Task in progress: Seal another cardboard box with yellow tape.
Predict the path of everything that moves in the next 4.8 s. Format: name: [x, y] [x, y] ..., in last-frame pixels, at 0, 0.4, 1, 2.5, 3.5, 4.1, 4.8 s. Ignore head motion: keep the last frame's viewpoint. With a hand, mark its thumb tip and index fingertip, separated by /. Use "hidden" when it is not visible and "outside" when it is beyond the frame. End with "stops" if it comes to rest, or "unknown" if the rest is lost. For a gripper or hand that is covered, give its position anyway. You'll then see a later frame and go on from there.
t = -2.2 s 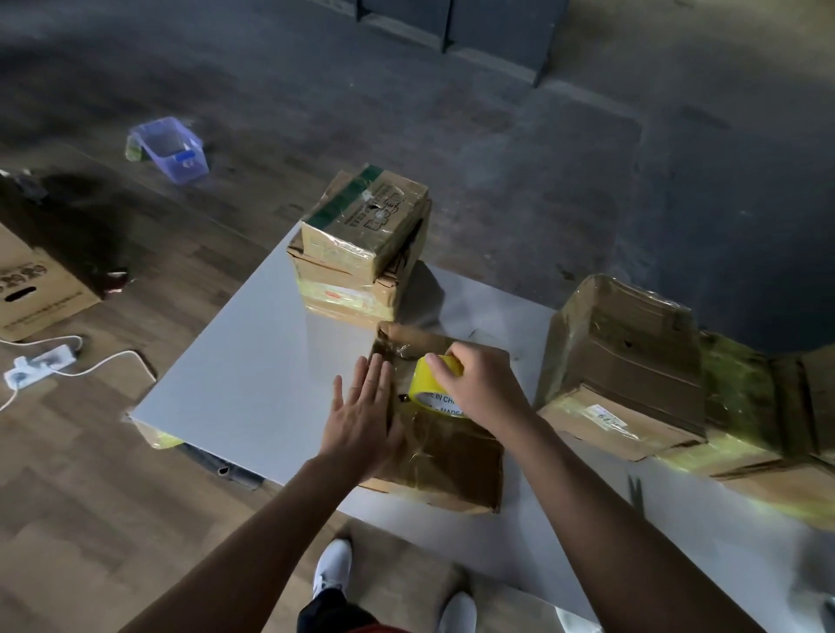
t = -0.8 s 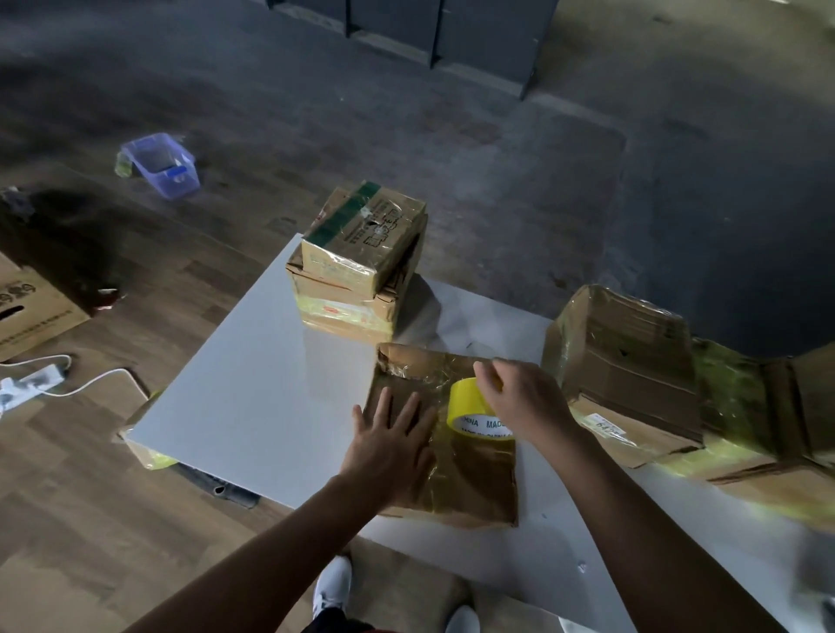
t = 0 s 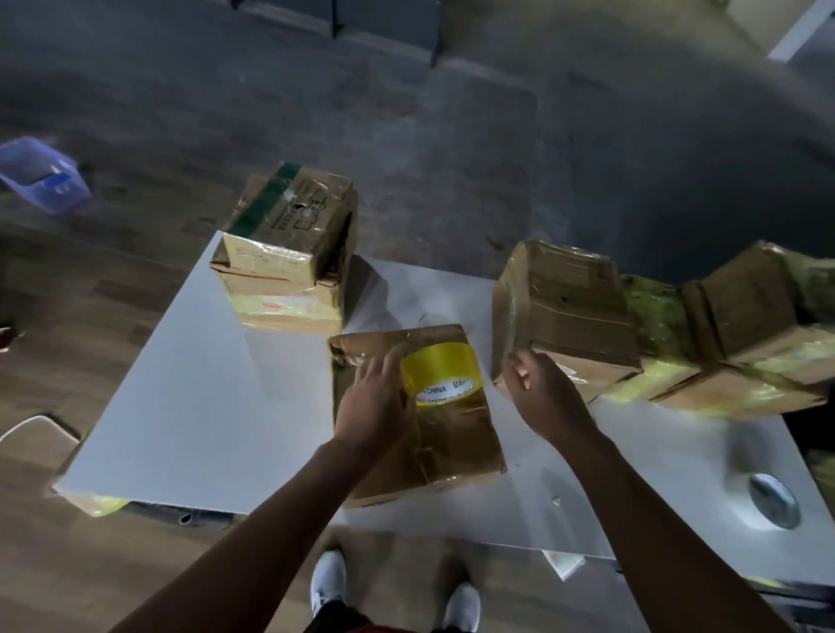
yellow tape roll: [441, 375] [426, 373] [416, 372] [439, 356] [452, 330] stops
black-handled scissors: hidden [612, 449] [613, 459] [482, 396] [492, 418] [469, 411] [460, 410]
left hand: [410, 394]/[402, 347] [424, 397]/[409, 349] [414, 404]/[402, 360] [446, 356]/[420, 337] [465, 329]/[440, 312] [475, 334]/[446, 311] [477, 336]/[449, 310]
right hand: [505, 366]/[509, 360] [596, 469]/[607, 445] [599, 476]/[608, 468] [469, 396]/[472, 398] [481, 439]/[501, 452] [450, 423]/[471, 437] [440, 417]/[463, 426]

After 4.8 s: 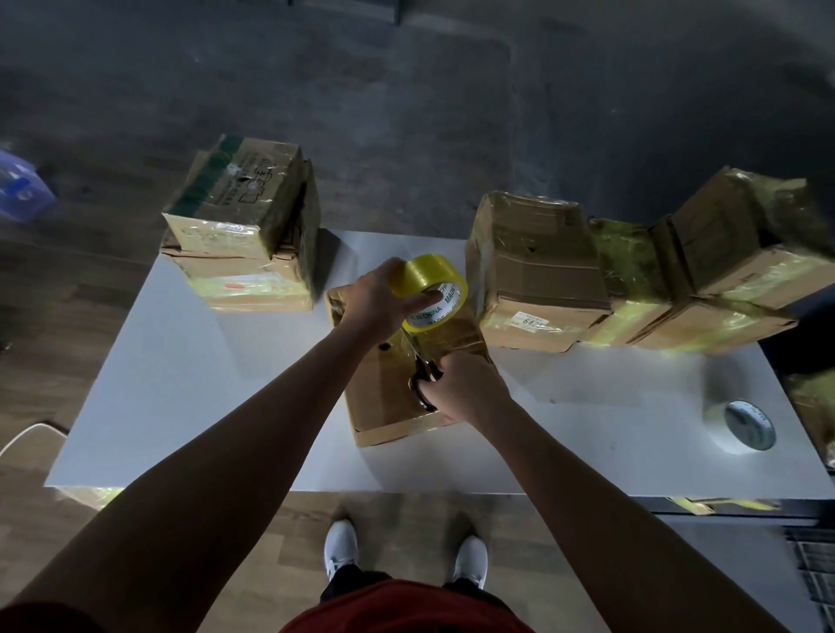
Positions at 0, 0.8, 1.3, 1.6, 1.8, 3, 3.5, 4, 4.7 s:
yellow tape roll: [429, 294] [428, 292] [445, 254] [465, 261] [500, 288] [577, 404] stops
black-handled scissors: [421, 365] [424, 361] [449, 369] [472, 358] [515, 361] [584, 385] [558, 400] [554, 397] [577, 409]
left hand: [440, 293]/[412, 271] [438, 291]/[410, 275] [448, 244]/[419, 239] [465, 247]/[435, 247] [495, 267]/[471, 280] [558, 354]/[546, 352] [525, 353]/[524, 351] [527, 361]/[523, 360] [444, 314]/[444, 320]
right hand: [412, 377]/[437, 385] [424, 371]/[442, 370] [442, 386]/[465, 384] [465, 373]/[484, 370] [505, 366]/[516, 378] [592, 398]/[608, 403] [562, 419]/[576, 384] [561, 422]/[569, 395] [487, 340]/[488, 338]

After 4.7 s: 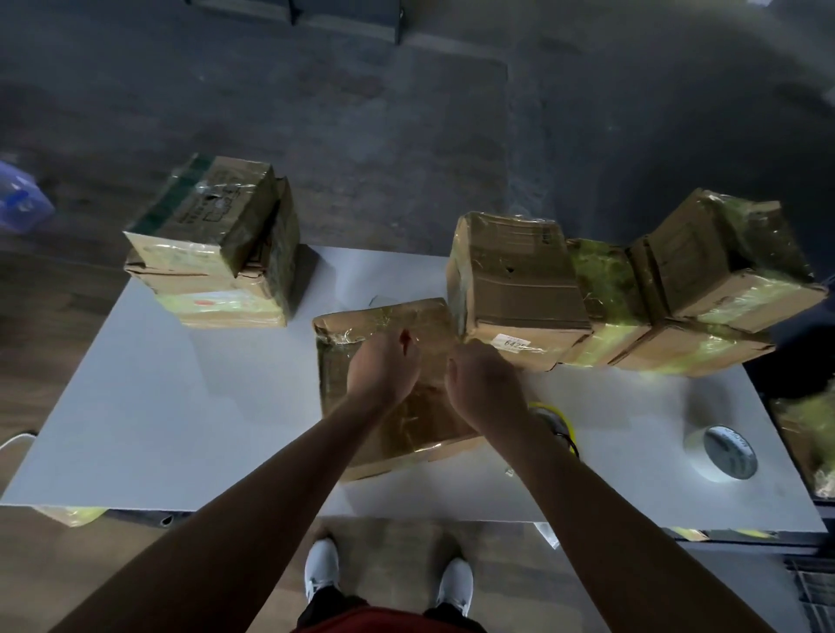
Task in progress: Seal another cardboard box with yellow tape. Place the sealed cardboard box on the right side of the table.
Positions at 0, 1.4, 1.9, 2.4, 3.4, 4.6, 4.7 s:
plain brown cardboard box with a small hole: [398, 388] [372, 356] [382, 352] [373, 352] [372, 351] [388, 304] [393, 284]
left hand: [410, 334]/[411, 340] [322, 320]/[319, 345] [339, 292]/[334, 323] [349, 282]/[344, 311] [342, 312]/[345, 324] [321, 295]/[323, 298] [332, 285]/[332, 271]
right hand: [454, 361]/[456, 360] [435, 345]/[434, 343] [361, 316]/[395, 323] [361, 305]/[378, 327] [401, 321]/[401, 325] [428, 313]/[457, 294] [427, 297]/[464, 277]

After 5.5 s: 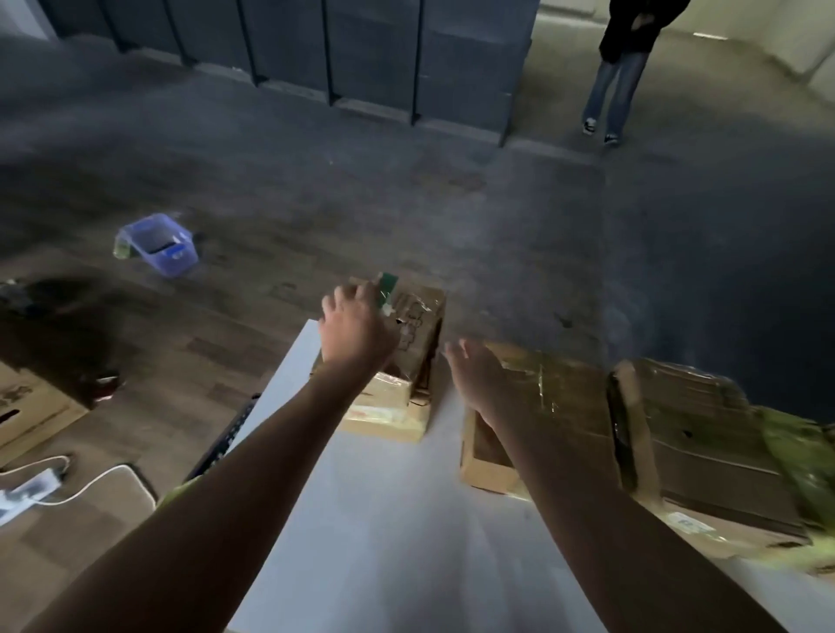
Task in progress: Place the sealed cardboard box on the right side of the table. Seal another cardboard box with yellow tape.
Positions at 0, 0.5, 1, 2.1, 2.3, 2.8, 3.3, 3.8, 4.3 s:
yellow tape roll: outside outside outside outside outside outside outside outside [723, 627]
small cardboard box with a green stripe: [391, 337] [453, 364] [563, 498] [578, 616] [571, 609] [587, 628] stops
left hand: [383, 314]/[371, 294] [432, 359]/[416, 354] [571, 498]/[549, 469] [559, 587]/[538, 576] [557, 591]/[528, 558] outside/[656, 614] outside [690, 608]/[663, 610] [662, 589]/[636, 581]
right hand: [452, 342]/[448, 361] [467, 371]/[478, 377] [582, 488]/[581, 463] [614, 606]/outside [661, 611]/outside outside/[725, 629] outside outside outside/[700, 612]

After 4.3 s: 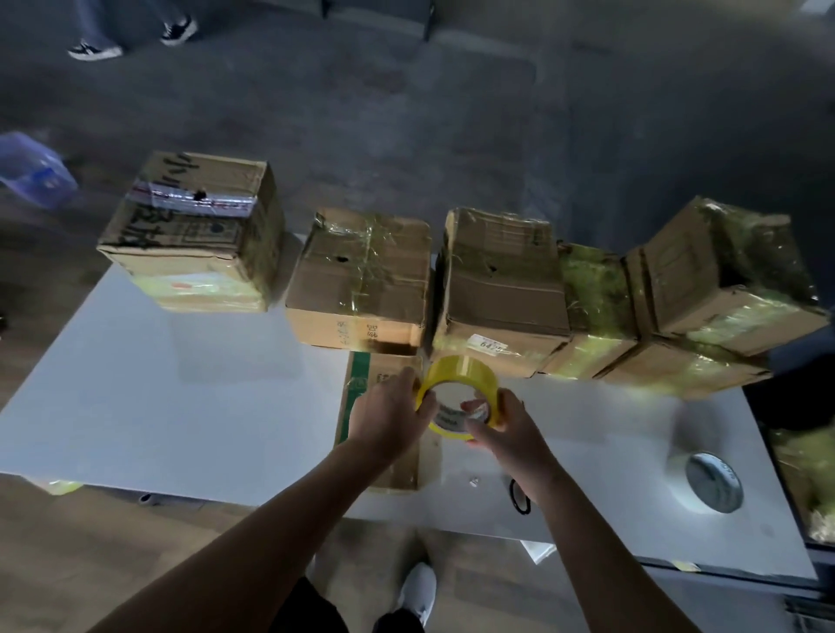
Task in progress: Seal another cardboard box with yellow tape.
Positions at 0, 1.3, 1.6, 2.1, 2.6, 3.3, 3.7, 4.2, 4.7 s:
yellow tape roll: [458, 397] [411, 367] [415, 351] [399, 350] [408, 364] [411, 365] [412, 370] [403, 380] [392, 374]
left hand: [433, 386]/[417, 385] [380, 341]/[390, 352] [389, 349]/[403, 364] [393, 352]/[393, 371] [394, 354]/[378, 324] [387, 351]/[378, 350] [384, 332]/[391, 333] [401, 376]/[396, 359] [385, 336]/[383, 324]
right hand: [462, 420]/[471, 402] [440, 371]/[436, 358] [424, 366]/[417, 363] [417, 352]/[399, 378] [429, 372]/[422, 386] [425, 372]/[424, 384] [436, 378]/[427, 395] [427, 356]/[440, 379] [409, 346]/[404, 369]

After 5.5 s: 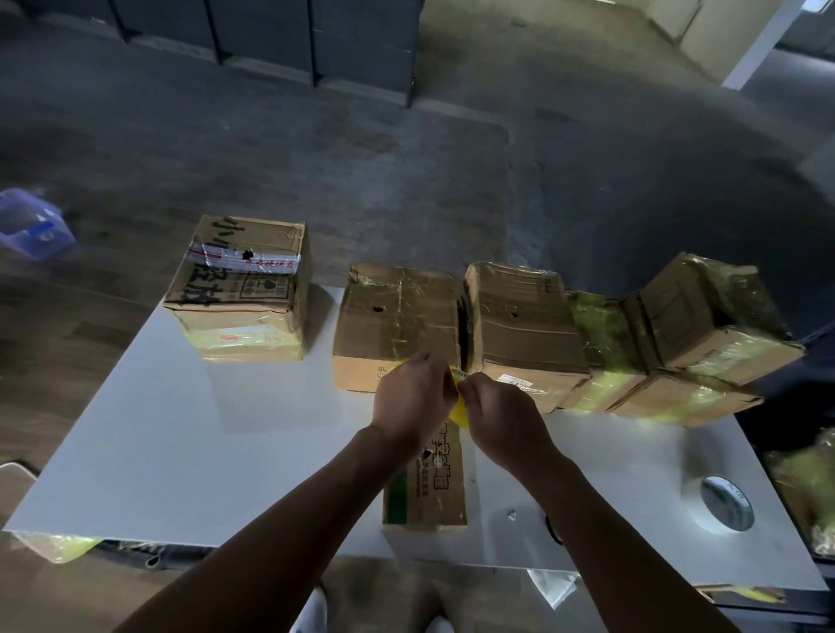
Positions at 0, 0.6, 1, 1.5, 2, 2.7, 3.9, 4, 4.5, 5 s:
yellow tape roll: [458, 399] [468, 408] [459, 393] [455, 375] [455, 379] [447, 365] [451, 360] [453, 358] [449, 366] [430, 391]
left hand: [448, 370]/[444, 375] [451, 373]/[458, 363] [456, 396]/[453, 390] [460, 406]/[456, 390] [436, 361]/[448, 388] [448, 356]/[446, 368] [453, 349]/[451, 355] [454, 347]/[452, 354] [445, 342]/[450, 357] [442, 337]/[439, 344]
right hand: [461, 380]/[462, 391] [480, 377]/[486, 404] [482, 356]/[478, 357] [460, 347]/[452, 373] [471, 368]/[459, 378] [464, 372]/[448, 373] [474, 391]/[466, 378] [472, 399]/[473, 382] [478, 377]/[455, 383] [453, 355]/[439, 371]

